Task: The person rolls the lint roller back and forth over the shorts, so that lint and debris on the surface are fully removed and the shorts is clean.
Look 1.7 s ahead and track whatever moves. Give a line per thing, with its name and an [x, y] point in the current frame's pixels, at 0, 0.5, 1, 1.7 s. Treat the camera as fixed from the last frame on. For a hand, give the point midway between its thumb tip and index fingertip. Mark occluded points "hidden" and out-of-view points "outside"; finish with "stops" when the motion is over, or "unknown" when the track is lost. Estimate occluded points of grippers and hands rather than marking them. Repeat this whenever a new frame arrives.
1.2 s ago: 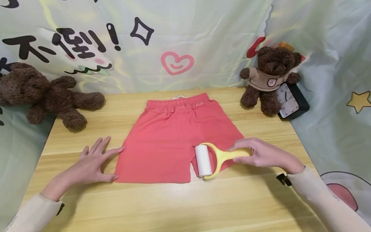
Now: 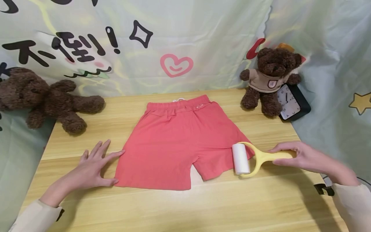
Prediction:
yellow-handled lint roller: [259, 157] [279, 157] [295, 153] hidden
right hand: [275, 160] [296, 159] [311, 157] unknown

